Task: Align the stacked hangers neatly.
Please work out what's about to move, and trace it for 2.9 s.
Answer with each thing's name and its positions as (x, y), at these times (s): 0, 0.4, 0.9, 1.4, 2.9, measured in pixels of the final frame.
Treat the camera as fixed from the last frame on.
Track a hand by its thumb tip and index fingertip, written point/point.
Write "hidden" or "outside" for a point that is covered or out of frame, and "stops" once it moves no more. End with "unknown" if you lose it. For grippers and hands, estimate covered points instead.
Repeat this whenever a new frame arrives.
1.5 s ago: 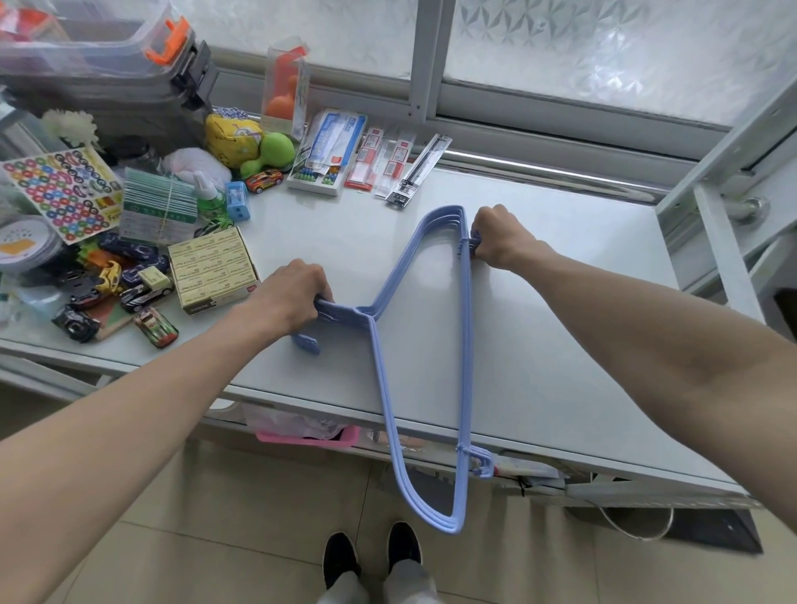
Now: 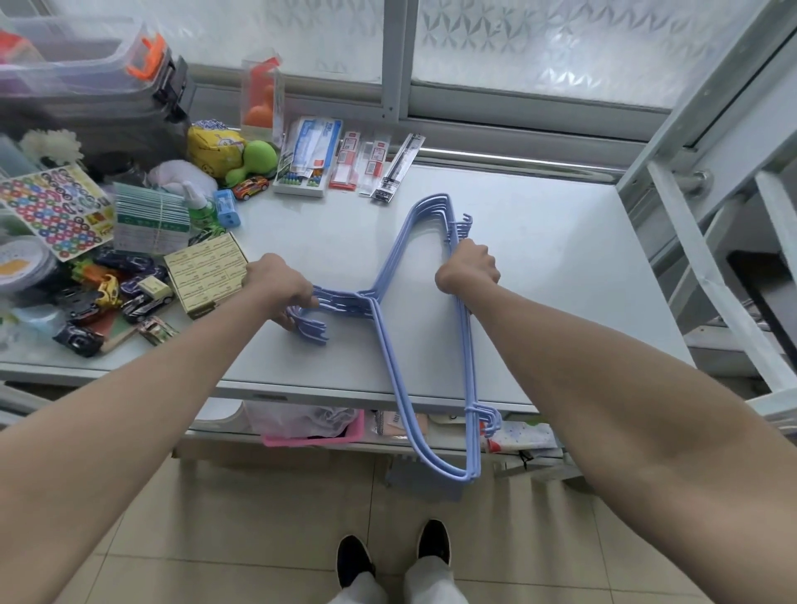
stack of blue plastic hangers: (418, 330) (426, 325) (481, 311) (565, 289) (601, 278)
left hand: (314, 307)/(294, 301) (319, 312)/(309, 300) (374, 293)/(366, 279) (458, 257)/(457, 247) (500, 254)/(485, 256)
right hand: (460, 273)/(462, 257) (467, 273)/(465, 257) (521, 267)/(516, 252) (596, 246)/(597, 233) (640, 237)/(646, 230)

